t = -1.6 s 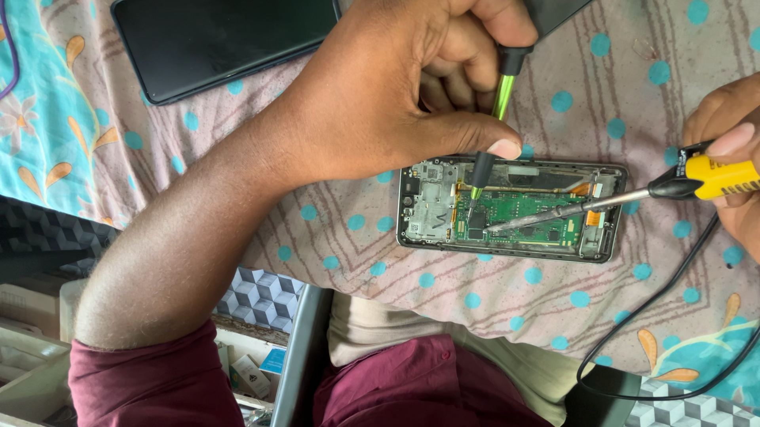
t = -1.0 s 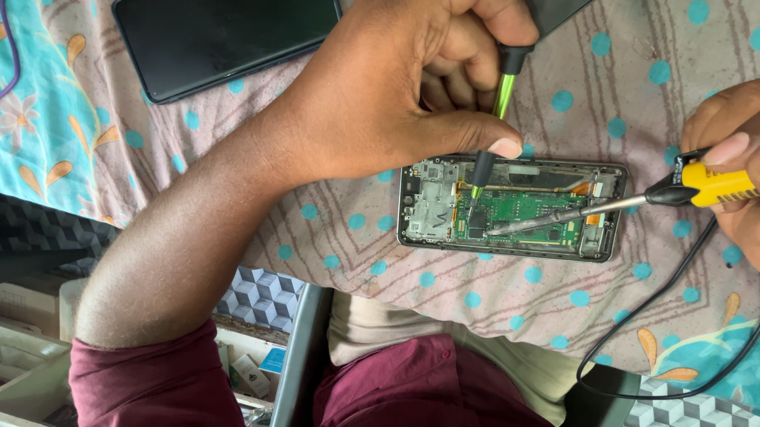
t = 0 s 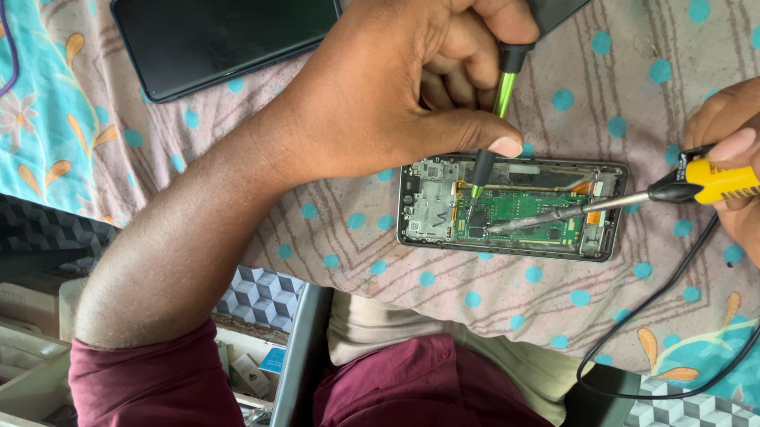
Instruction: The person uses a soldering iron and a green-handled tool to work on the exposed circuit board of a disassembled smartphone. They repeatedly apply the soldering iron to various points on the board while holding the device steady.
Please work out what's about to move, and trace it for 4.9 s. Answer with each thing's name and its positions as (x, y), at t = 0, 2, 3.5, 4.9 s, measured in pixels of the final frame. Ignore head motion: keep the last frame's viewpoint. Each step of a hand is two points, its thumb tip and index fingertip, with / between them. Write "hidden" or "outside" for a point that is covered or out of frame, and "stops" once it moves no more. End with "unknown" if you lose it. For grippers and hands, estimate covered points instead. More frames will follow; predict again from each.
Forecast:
yellow soldering iron: (673, 190) (667, 181) (680, 161) (669, 164)
right hand: (698, 165)/(685, 170) (709, 172)/(700, 165) (714, 146)/(715, 118) (704, 138)/(709, 125)

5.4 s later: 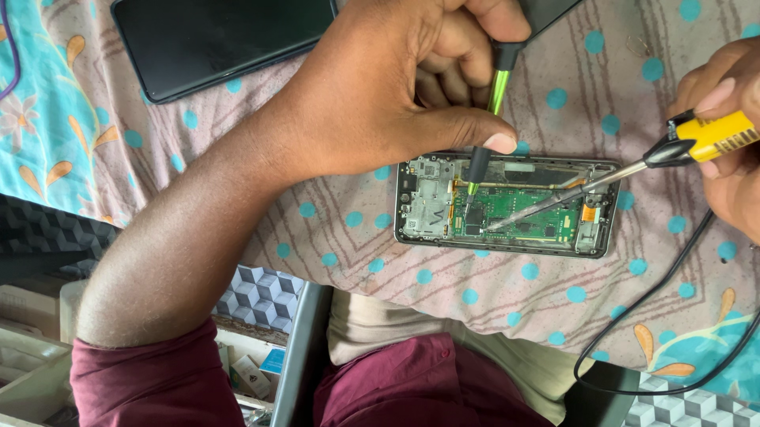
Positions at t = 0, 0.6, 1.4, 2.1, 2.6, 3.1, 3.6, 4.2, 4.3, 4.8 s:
yellow soldering iron: (669, 153) (652, 147) (655, 151) (650, 155) (650, 153) (644, 160) (647, 166) (649, 217) (646, 187) (638, 225)
green and black screwdriver: (493, 113) (493, 111) (494, 111) (492, 113) (491, 112) (486, 142) (492, 149) (497, 146) (496, 144) (492, 139)
left hand: (492, 131)/(494, 38) (490, 132)/(494, 38) (494, 131)/(494, 40) (490, 134)/(493, 45) (490, 134)/(492, 51) (491, 163)/(484, 71) (496, 175)/(492, 84) (504, 174)/(493, 85) (497, 168)/(495, 82) (495, 165)/(483, 83)
right hand: (698, 120)/(702, 114) (694, 118)/(692, 120) (710, 108)/(700, 118) (713, 105)/(700, 121) (719, 100)/(699, 123) (711, 102)/(692, 129) (724, 109)/(701, 136) (690, 219)/(681, 216) (683, 180)/(675, 179) (689, 238)/(680, 228)

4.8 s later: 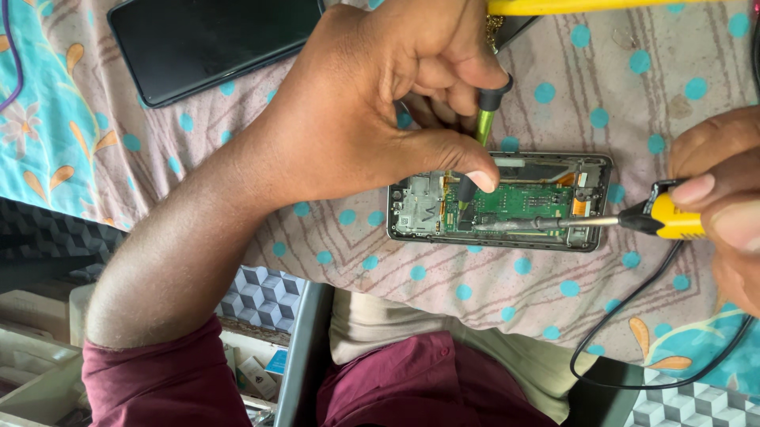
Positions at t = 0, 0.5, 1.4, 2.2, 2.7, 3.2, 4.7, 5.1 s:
yellow soldering iron: (642, 219) (645, 184) hidden (657, 147) (659, 149) stops
green and black screwdriver: (481, 142) (483, 142) (476, 141) (482, 132) (481, 132) (482, 130) (471, 107) (469, 106)
left hand: (485, 168)/(469, 85) (485, 167)/(472, 82) (485, 160)/(462, 80) (483, 156)/(469, 64) (482, 156)/(469, 66) (484, 155)/(472, 65) (475, 123)/(481, 23) (470, 121)/(472, 26)
right hand: (695, 233)/(686, 222) (684, 187)/(688, 162) unknown

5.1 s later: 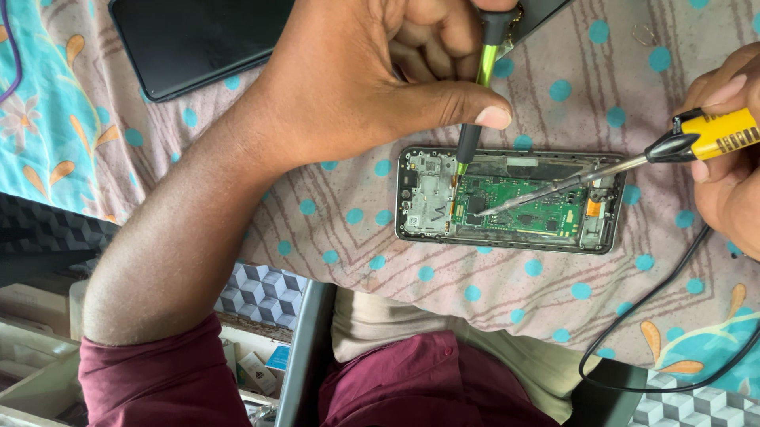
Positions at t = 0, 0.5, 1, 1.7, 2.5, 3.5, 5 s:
yellow soldering iron: (671, 149) (670, 148) (664, 149) (663, 142) (684, 127) (679, 134) (684, 134)
left hand: (480, 110)/(484, 14) (481, 111)/(486, 16) (481, 114)/(489, 16) (481, 112)/(485, 16) (481, 111)/(485, 16) (491, 113)/(481, 43) (500, 110)/(467, 83)

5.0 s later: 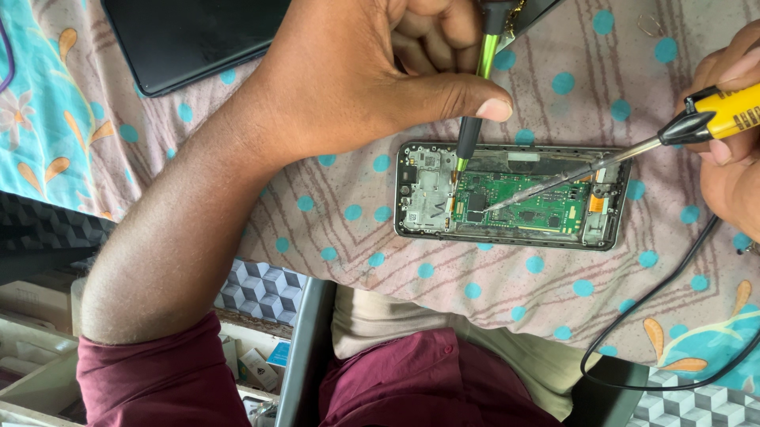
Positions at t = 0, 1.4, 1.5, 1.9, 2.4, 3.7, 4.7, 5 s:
yellow soldering iron: (684, 130) (685, 128) (685, 128) (687, 128) (688, 127) (702, 104) (675, 115) (672, 106)
green and black screwdriver: (481, 85) (481, 86) (481, 87) (482, 86) (481, 87) (480, 68) (477, 78) (474, 67)
left hand: (499, 105)/(465, 78) (499, 108)/(465, 78) (499, 110)/(465, 79) (500, 109)/(467, 78) (499, 108)/(465, 78) (492, 82)/(458, 42) (484, 102)/(459, 63) (487, 86)/(450, 54)
right hand: (693, 108)/(706, 99) (696, 107)/(714, 97) (695, 105)/(713, 95) (688, 94)/(708, 83) (686, 86)/(707, 75) (707, 99)/(730, 89) (708, 96)/(721, 93) (709, 93)/(721, 93)

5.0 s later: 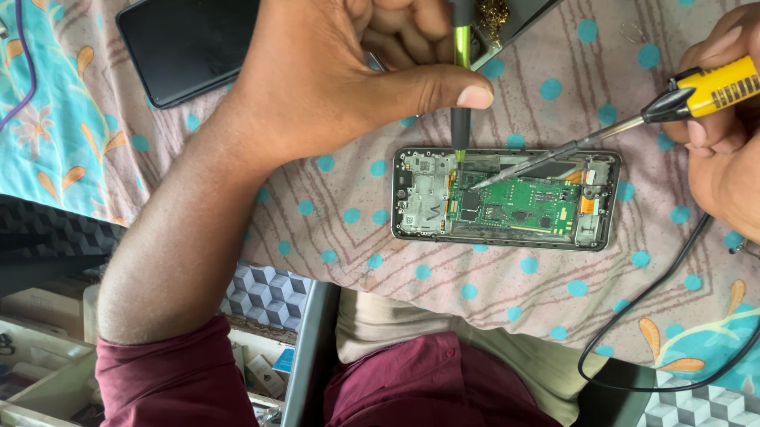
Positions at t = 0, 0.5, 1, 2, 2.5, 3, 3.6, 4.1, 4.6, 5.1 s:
yellow soldering iron: (667, 108) (661, 109) (661, 141) (668, 121) (668, 124) (668, 148) (664, 159) (662, 156) (666, 151) (660, 164)
green and black screwdriver: (462, 74) (462, 80) (466, 82) (466, 81) (468, 80) (472, 83) (469, 81) (469, 76) (477, 78) (475, 83)
left hand: (475, 91)/(439, 61) (476, 101)/(440, 71) (468, 107)/(468, 12) (467, 103)/(465, 13) (469, 101)/(466, 20) (472, 105)/(469, 12) (471, 104)/(468, 9) (482, 97)/(459, 54) (483, 103)/(470, 27) (479, 104)/(474, 10)
right hand: (704, 95)/(715, 94) (710, 98)/(717, 100) (714, 102)/(719, 105) (717, 83)/(712, 92) (718, 83)/(711, 95) (729, 101)/(717, 113) (734, 109)/(717, 123) (734, 107)/(714, 124) (740, 107)/(716, 125) (748, 131)/(722, 149)

